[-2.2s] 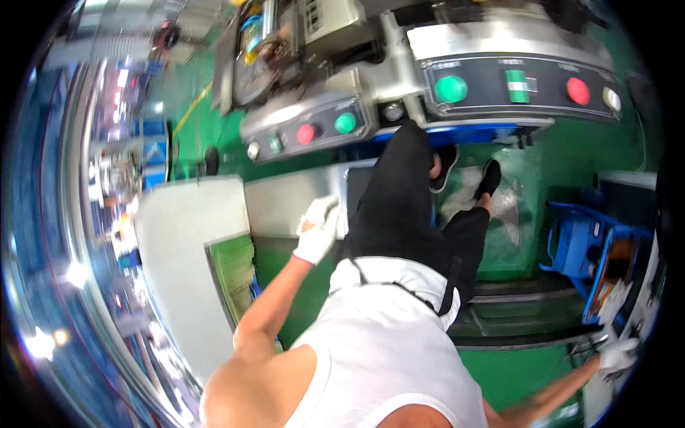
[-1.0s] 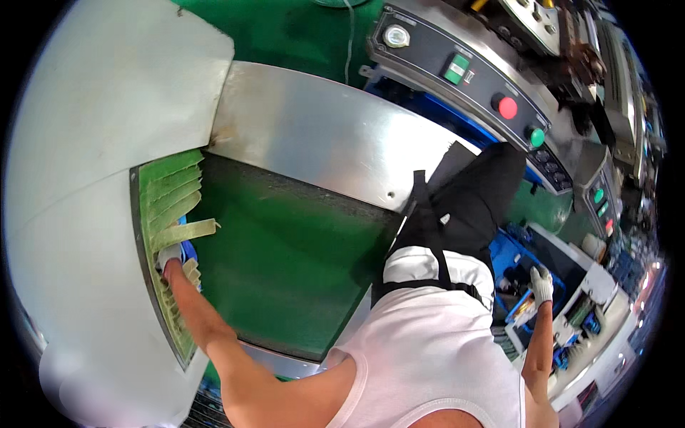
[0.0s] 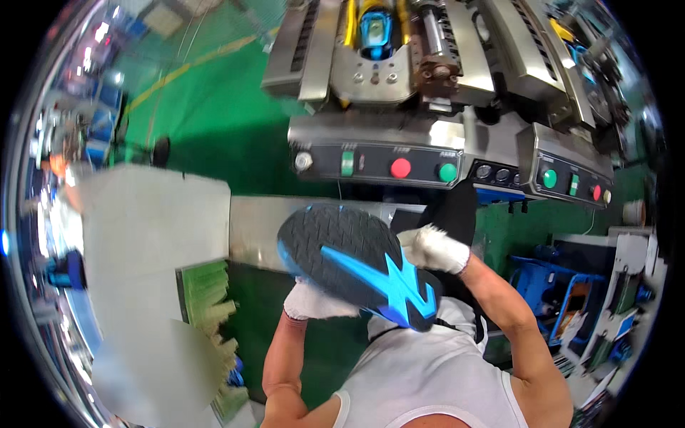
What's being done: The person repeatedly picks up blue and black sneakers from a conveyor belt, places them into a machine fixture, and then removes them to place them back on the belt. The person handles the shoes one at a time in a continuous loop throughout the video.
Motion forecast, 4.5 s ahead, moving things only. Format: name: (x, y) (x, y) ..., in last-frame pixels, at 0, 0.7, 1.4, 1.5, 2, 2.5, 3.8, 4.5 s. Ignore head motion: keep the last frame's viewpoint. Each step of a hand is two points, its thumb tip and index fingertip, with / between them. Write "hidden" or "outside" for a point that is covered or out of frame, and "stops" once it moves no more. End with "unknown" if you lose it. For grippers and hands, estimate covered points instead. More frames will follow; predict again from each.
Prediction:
blue and black sneaker: (359, 267) (497, 239) (491, 228) (495, 220) (387, 20) (381, 33) (438, 14) (438, 14)
blue and black sneaker: (375, 32) (346, 70) (306, 129) (297, 194) (294, 242) (293, 243) (330, 259) (543, 296)
left hand: (351, 293)/(336, 248) (361, 31)/(351, 12) (265, 152)/(243, 123) (265, 214)/(243, 188) (308, 266)/(288, 252) (310, 273)/(292, 258) (310, 251)/(306, 242) (553, 298)/(577, 291)
right hand: (416, 238)/(392, 241) (505, 290)/(487, 244) (488, 260)/(485, 235) (493, 257)/(495, 229) (398, 11)/(404, 15) (369, 16)/(386, 8) (417, 214)/(420, 175) (522, 319)/(541, 299)

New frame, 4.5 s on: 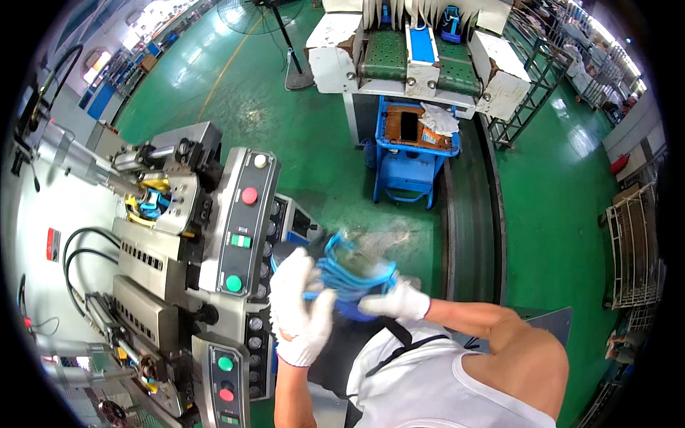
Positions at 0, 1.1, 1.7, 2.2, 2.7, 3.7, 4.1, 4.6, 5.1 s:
blue and black sneaker: (337, 278) (379, 20) stops
blue and black sneaker: (154, 199) (154, 199) (154, 199) (154, 199) (154, 199) (154, 199) (154, 199) (170, 205) (154, 229)
blue and black sneaker: hidden hidden outside outside outside outside (294, 288) (327, 242) (311, 227)
left hand: (320, 293)/(308, 263) (324, 338)/(307, 330) outside outside outside (293, 412)/(286, 411) (179, 258)/(153, 242) (152, 198)/(147, 193) (133, 245)/(126, 235)
right hand: (360, 307)/(350, 267) (345, 152)/(354, 134) (327, 397)/(307, 396) (337, 406)/(330, 407) (344, 405)/(333, 411) (315, 414)/(303, 404) (340, 297)/(327, 268) (367, 274)/(371, 270) (352, 246)/(352, 221)

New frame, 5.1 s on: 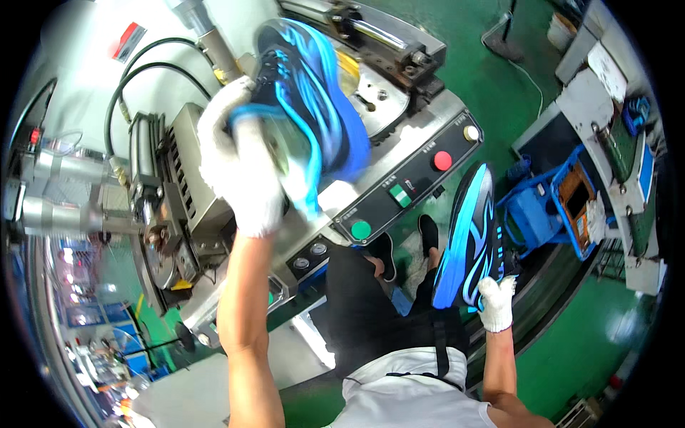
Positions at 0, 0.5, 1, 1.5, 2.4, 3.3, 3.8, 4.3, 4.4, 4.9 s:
blue and black sneaker: (305, 112) (346, 317) (341, 311) (341, 311) (342, 333) (632, 287) hidden hidden hidden hidden
blue and black sneaker: (473, 241) (309, 56) (326, 66) (321, 69) (292, 53) stops
left hand: (249, 111)/(246, 90) (343, 349)/(353, 339) (340, 350)/(345, 340) (341, 352)/(347, 340) (350, 339)/(357, 331) (517, 375)/(546, 375) (407, 337)/(413, 319) (363, 330)/(361, 316) (349, 333)/(346, 321) (291, 409)/(283, 409)
right hand: (480, 281)/(494, 253) (330, 48)/(354, 42) (318, 71)/(342, 56) (322, 71)/(338, 58) (348, 243)/(348, 197) (598, 309)/(613, 299) (655, 210)/(657, 229) (504, 258)/(516, 243) (444, 276)/(452, 254) (322, 355)/(307, 336)

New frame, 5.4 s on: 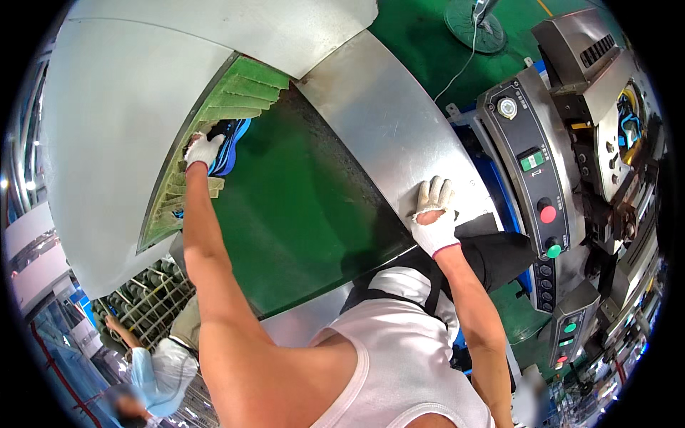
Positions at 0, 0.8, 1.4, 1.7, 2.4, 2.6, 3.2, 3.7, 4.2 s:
blue and black sneaker: (628, 123) (628, 123) hidden hidden (442, 121) (393, 138) (394, 129) (412, 139) (411, 158)
blue and black sneaker: (227, 147) (463, 255) (560, 355) (555, 353) (584, 306) (648, 223) (614, 122) (624, 131) hidden
left hand: (222, 138)/(200, 140) (392, 227)/(405, 192) unknown
right hand: (414, 211)/(428, 184) (452, 213)/(426, 210) (512, 331)/(511, 300) (505, 334)/(510, 312) (543, 331)/(565, 309) (630, 249)/(633, 234) (616, 112)/(619, 118) (621, 106)/(622, 112) (529, 230)/(552, 218)

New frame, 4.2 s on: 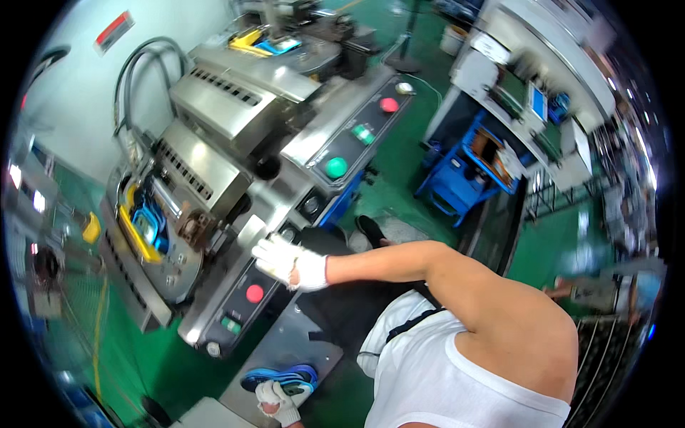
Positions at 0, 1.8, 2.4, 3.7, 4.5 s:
blue and black sneaker: (280, 380) hidden hidden (520, 76) (520, 76)
blue and black sneaker: hidden outside outside (325, 420) (427, 203)
left hand: (279, 382)/(273, 380) (356, 297)/(342, 289) outside (324, 419)/(321, 422) (307, 101)/(285, 77)
right hand: (285, 277)/(264, 259) (485, 110)/(499, 106) (373, 217)/(365, 194) (345, 324)/(314, 308) (433, 234)/(423, 226)

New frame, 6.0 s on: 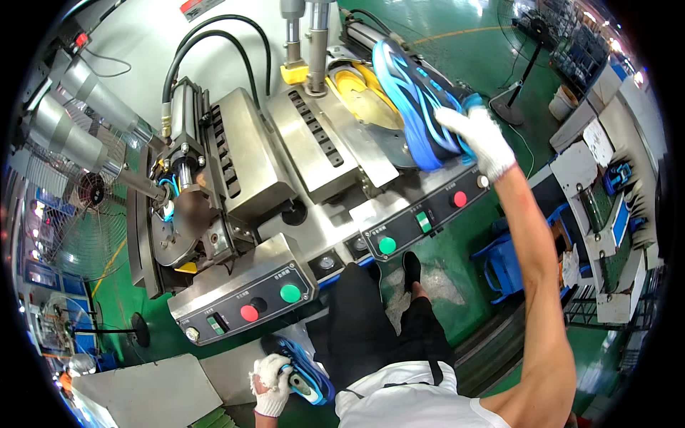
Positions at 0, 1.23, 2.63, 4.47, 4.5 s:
blue and black sneaker: (300, 371) (287, 367) (287, 367) (588, 319) (600, 318)
blue and black sneaker: (423, 105) (362, 104) stops
left hand: (289, 371)/(288, 363) (261, 277)/(257, 256) unknown
right hand: (440, 112)/(448, 105) outside (370, 89)/(374, 56) (566, 345)/(575, 331) (579, 340)/(589, 329)

